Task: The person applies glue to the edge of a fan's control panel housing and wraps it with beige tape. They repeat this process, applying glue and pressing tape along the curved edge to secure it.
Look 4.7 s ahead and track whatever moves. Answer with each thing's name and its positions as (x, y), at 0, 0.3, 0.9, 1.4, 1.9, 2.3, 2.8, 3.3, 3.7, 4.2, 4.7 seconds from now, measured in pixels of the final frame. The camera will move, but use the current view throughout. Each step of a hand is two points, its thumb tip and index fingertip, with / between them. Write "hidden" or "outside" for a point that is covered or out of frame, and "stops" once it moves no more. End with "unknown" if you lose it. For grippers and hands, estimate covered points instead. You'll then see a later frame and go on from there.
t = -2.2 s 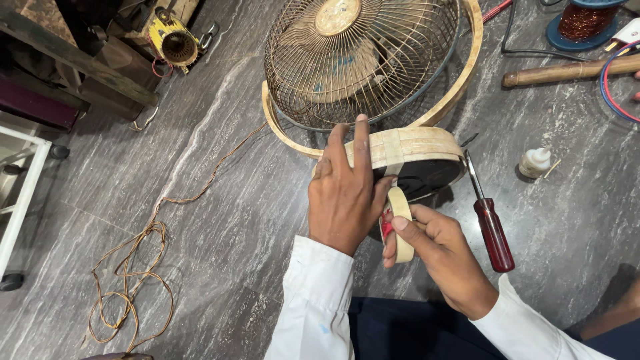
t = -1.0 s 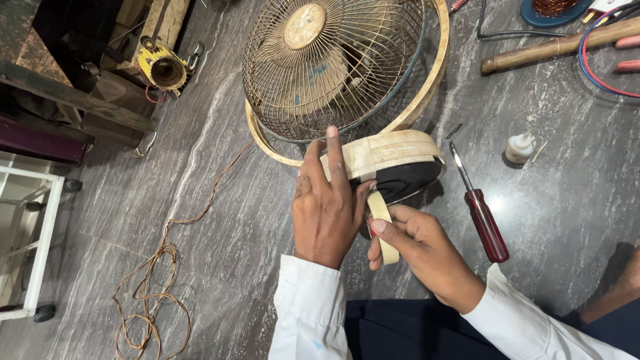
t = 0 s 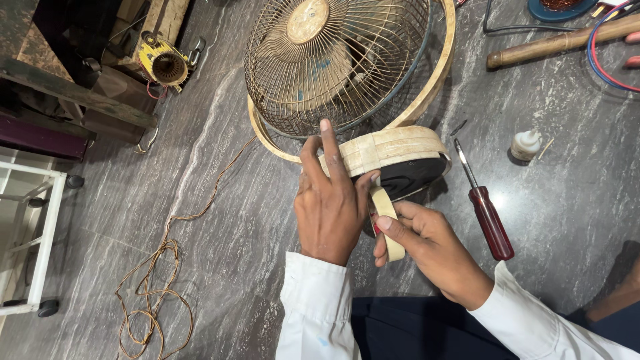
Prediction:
roll of beige masking tape: (386, 224) (386, 224) (375, 227) (377, 229) (372, 235) (372, 228) (368, 229) (375, 225) (376, 225) stops
red-handled screwdriver: (481, 199) (481, 199) (481, 199) (481, 199) (481, 199) (481, 199) (485, 211) (476, 168) (434, 170) (406, 165) (434, 152)
left hand: (375, 174)/(319, 122) (380, 172)/(317, 122) (358, 242)/(335, 223) (400, 249)/(359, 215) (395, 245)/(391, 233) (392, 242)/(399, 240) (387, 237)/(401, 245) (391, 240)/(400, 236) (397, 237)/(405, 240) (397, 236)/(404, 237) (397, 236)/(408, 243)
right hand: (381, 220)/(370, 229) (383, 219)/(373, 227) (385, 221)/(372, 213) (388, 221)/(399, 189) (372, 229)/(371, 201) (402, 220)/(394, 183) (493, 236)/(504, 215) (499, 184)/(494, 143) (455, 170)/(462, 125) (438, 158)/(448, 122) (451, 148)/(454, 110)

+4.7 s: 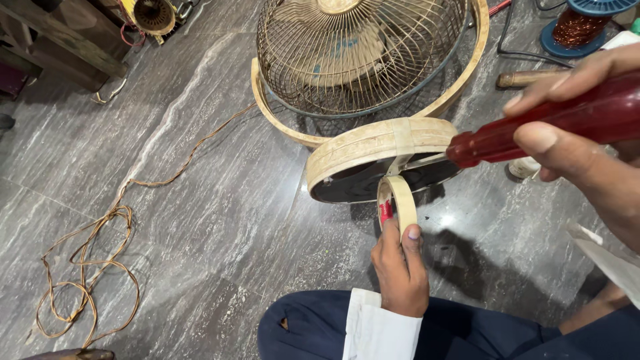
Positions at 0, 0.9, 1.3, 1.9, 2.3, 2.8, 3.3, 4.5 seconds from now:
roll of beige masking tape: (397, 208) (397, 211) (396, 210) (399, 211) (399, 207) (398, 226) (427, 270) (427, 270)
red-handled screwdriver: (495, 142) (476, 156) (457, 171) (481, 167) (483, 168) (495, 192) (474, 263) (474, 263)
left hand: (411, 226)/(416, 235) (410, 227)/(413, 239) (409, 225)/(413, 234) (413, 228)/(415, 240) (413, 224)/(412, 236) (413, 232)/(410, 237) (399, 223)/(380, 221) (400, 187)/(343, 125)
right hand: (510, 141)/(525, 105) (517, 162)/(527, 121) (481, 191)/(463, 160) (524, 186)/(526, 150) (514, 189)/(514, 150) (502, 195)/(493, 171) (445, 217)/(452, 203) (397, 178)/(428, 126)

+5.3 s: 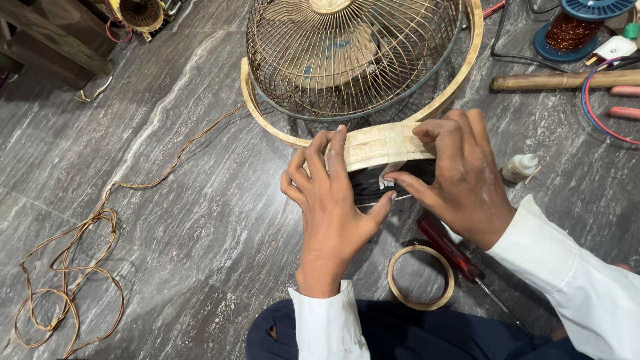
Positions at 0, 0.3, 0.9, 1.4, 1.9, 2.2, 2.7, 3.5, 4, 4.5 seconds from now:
left hand: (393, 201)/(340, 129) (390, 202)/(342, 129) (384, 201)/(343, 127) (383, 202)/(344, 127) (383, 202)/(345, 130) (380, 201)/(344, 129) (377, 203)/(343, 131) (262, 191)/(264, 167) (304, 211)/(297, 178) (315, 207)/(285, 174)
right hand: (390, 180)/(424, 133) (389, 181)/(424, 130) (384, 182)/(417, 141) (382, 181)/(420, 142) (388, 187)/(420, 140) (393, 185)/(418, 144) (476, 170)/(473, 138) (472, 239)/(472, 235) (465, 244)/(460, 227) (473, 247)/(480, 239)

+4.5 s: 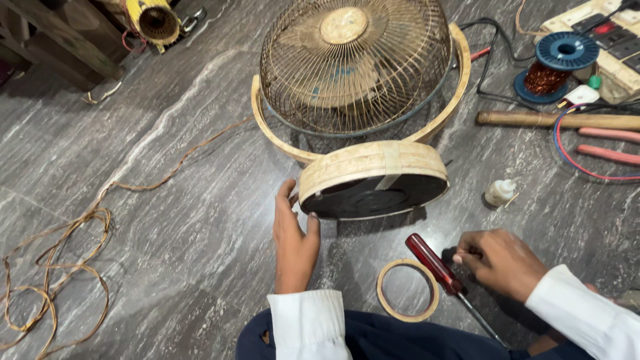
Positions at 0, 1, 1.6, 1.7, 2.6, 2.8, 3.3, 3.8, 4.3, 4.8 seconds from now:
left hand: (315, 210)/(291, 177) (384, 193)/(362, 137) (390, 193)/(362, 139) (391, 190)/(362, 139) (305, 176)/(309, 155) (309, 176)/(310, 156) (309, 177)/(309, 158) (317, 174)/(306, 152) (387, 180)/(361, 139) (394, 191)/(360, 141)
right hand: (457, 259)/(463, 253) (414, 191)/(411, 145) (416, 191)/(411, 152) (418, 191)/(412, 152) (455, 269)/(473, 260) (427, 275)/(443, 255) (432, 274)/(440, 244) (413, 260)/(419, 237) (479, 187)/(467, 172) (462, 203)/(451, 190)

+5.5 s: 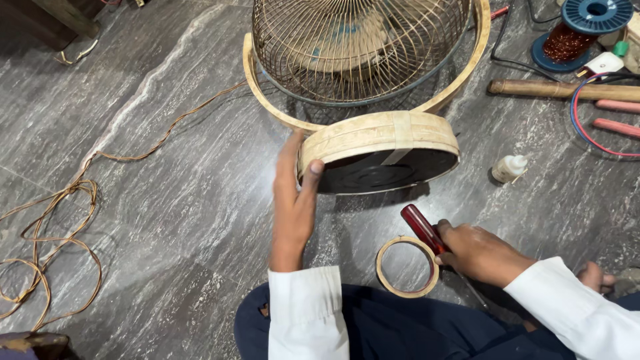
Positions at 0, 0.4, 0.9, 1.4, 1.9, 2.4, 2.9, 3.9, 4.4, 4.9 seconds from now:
roll of beige masking tape: (407, 267) (407, 267) (419, 280) (449, 224) (439, 217) (429, 243) (431, 252) (481, 241) (491, 231) (472, 218)
red-handled screwdriver: (440, 251) (442, 233) (454, 225) stops
left hand: (319, 156)/(300, 126) (308, 162)/(301, 133) (266, 171)/(256, 151) (413, 223)/(406, 203) (399, 212)/(401, 193) (395, 207)/(407, 198) (399, 212)/(413, 214) (434, 247)/(436, 195) (446, 225)/(443, 213) (465, 229)/(470, 244)
right hand: (436, 258)/(446, 239) (447, 242)/(444, 214) (438, 254)/(417, 228) (460, 205)/(466, 178) (454, 210)/(458, 182) (453, 220)/(433, 204) (449, 224)/(454, 218) (479, 234)/(477, 242) (488, 211)/(476, 222) (487, 210)/(477, 220)

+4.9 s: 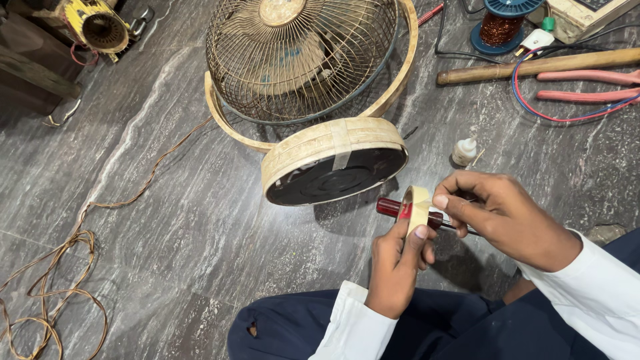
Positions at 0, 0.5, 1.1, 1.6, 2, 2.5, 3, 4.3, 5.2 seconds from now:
roll of beige masking tape: (414, 213) (379, 214) (351, 213) (349, 219) (412, 226) (395, 200) (376, 218) (447, 231) (455, 234)
small white glue bottle: (464, 152) (464, 152) (464, 152) (464, 152) (464, 152) (464, 152) (464, 152) (440, 132) (444, 128)
left hand: (423, 223)/(435, 237) (396, 223)/(403, 231) (381, 239)/(379, 226) (384, 235)/(383, 236) (418, 238)/(406, 235) (413, 238)/(400, 231) (387, 243)/(390, 239) (448, 249)/(446, 254) (455, 251)/(453, 258)
right hand: (440, 202)/(435, 212) (435, 249)/(436, 240) (424, 289)/(436, 274) (429, 251)/(441, 236) (446, 194)/(451, 185) (442, 279)/(434, 250) (499, 171)/(536, 143) (448, 139)/(429, 137) (443, 135)/(429, 136)

